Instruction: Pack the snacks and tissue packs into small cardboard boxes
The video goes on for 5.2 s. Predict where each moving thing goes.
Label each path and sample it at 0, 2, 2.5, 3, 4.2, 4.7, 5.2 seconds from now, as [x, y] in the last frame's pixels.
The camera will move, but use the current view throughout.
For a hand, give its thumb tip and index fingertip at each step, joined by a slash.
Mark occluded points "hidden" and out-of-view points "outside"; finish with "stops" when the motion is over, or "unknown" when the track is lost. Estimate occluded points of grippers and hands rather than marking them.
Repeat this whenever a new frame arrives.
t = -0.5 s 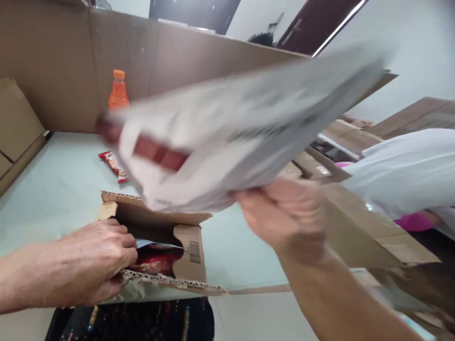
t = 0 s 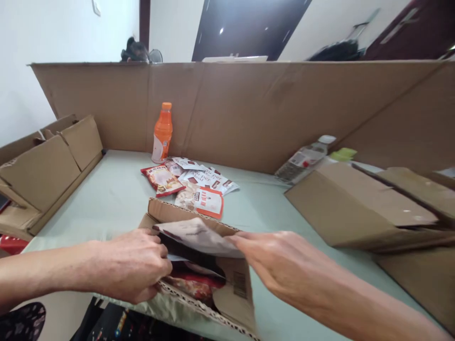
small taped cardboard box: [203, 270] hidden hidden [201, 276] [193, 263] [190, 241] [172, 246]
white Super Meal pouch: [199, 237] [184, 252] [184, 252] [184, 252] [184, 252] hidden hidden
white Super Meal pouch: [188, 165] [186, 157] [224, 132] [228, 242] [181, 240] [194, 233] hidden
right hand: [244, 249]/[233, 265] [198, 169]/[194, 156] [230, 144]/[224, 147] [239, 254]/[207, 241] [208, 247]/[193, 237] [241, 244]/[230, 215] [214, 323]/[204, 246]

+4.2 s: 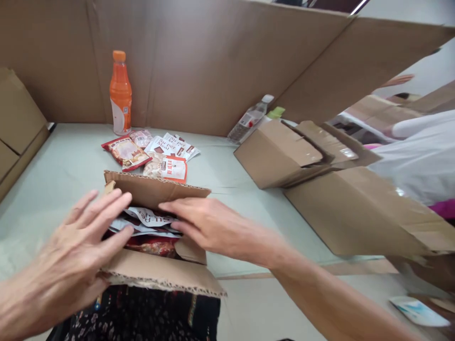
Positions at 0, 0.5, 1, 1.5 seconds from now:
small taped cardboard box: [160, 237] [190, 203] [171, 211] [341, 224]
white Super Meal pouch: [148, 217] [156, 210] hidden hidden
left hand: [107, 250]/[128, 230] [110, 216]/[105, 177] unknown
right hand: [173, 217]/[159, 211] [200, 209]/[189, 183] [182, 280]/[169, 217] [265, 261]/[268, 223]

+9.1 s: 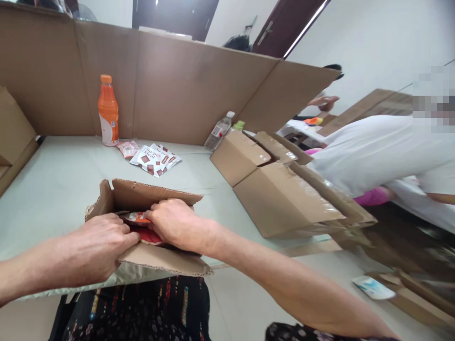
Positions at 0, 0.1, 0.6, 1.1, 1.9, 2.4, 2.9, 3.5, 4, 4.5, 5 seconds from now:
small plain cardboard box: [149, 227] [147, 223] [151, 228] [148, 228] [152, 233] [153, 230] [155, 220] [155, 217] [154, 218] [175, 208] [230, 152]
red-edged snack bag: [147, 235] [147, 232] [151, 231] [154, 234] [159, 234] [158, 234] [153, 233] [153, 233] hidden hidden hidden
orange and white snack bag: [136, 219] [138, 217] [138, 216] [146, 221] [146, 221] [146, 221] [146, 221] hidden hidden hidden hidden
white Super Meal pouch: [149, 158] [149, 158] [149, 158] [148, 156] [142, 179] [134, 211] [135, 212] [151, 212] hidden hidden hidden
left hand: [120, 249]/[137, 255] [119, 248]/[133, 254] [115, 256]/[142, 236] [121, 267]/[142, 236] [121, 263]/[138, 243] [128, 263]/[142, 244] [109, 260]/[127, 228] [112, 222]/[119, 207] [111, 217]/[127, 203] unknown
right hand: [151, 224]/[153, 227] [156, 227]/[157, 229] [155, 224]/[148, 228] [155, 164]/[157, 152] unknown

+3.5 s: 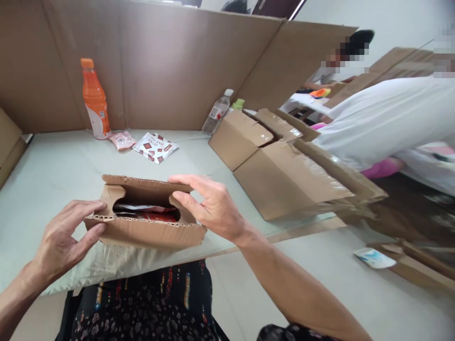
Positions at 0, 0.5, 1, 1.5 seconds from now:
small plain cardboard box: [146, 213] [147, 213] [168, 201] [226, 136]
left hand: [101, 221]/[107, 206] [100, 216]/[116, 200] unknown
right hand: [175, 191]/[166, 183] [177, 255]/[164, 209] [195, 225]/[190, 191] [228, 148]/[244, 131]

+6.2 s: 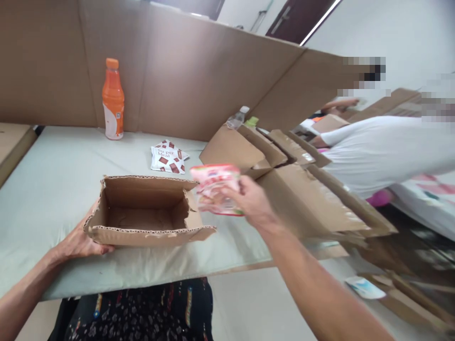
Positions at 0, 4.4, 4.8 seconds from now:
white Super Meal pouch: [168, 157] [198, 185] [242, 168]
right hand: [218, 189]/[226, 185] [199, 187]/[199, 186] [234, 174]/[235, 172]

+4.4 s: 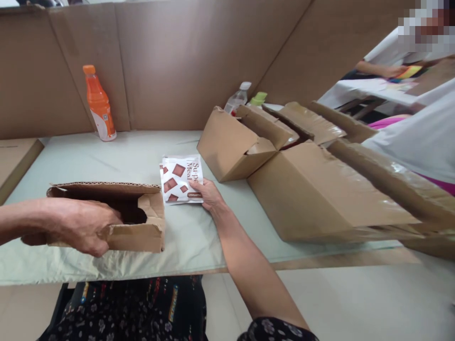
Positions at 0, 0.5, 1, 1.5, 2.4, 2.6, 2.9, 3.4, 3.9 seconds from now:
small cardboard box with clear tape: hidden hidden [114, 211] [97, 211] [109, 205] [113, 204] [206, 211] [265, 185] [251, 187]
white Super Meal pouch: [183, 179] [211, 158] [114, 207] [99, 215] hidden hidden hidden hidden hidden
small pink snack packet: hidden hidden [124, 226] [103, 226] hidden hidden hidden hidden hidden
right hand: [186, 181]/[188, 180] [209, 165]/[214, 163] [140, 211]/[137, 217] [129, 196]/[121, 195] [138, 237]/[136, 204] [145, 231]/[142, 202] [228, 240]/[234, 215] [270, 207]/[293, 191] [268, 209]/[296, 194]

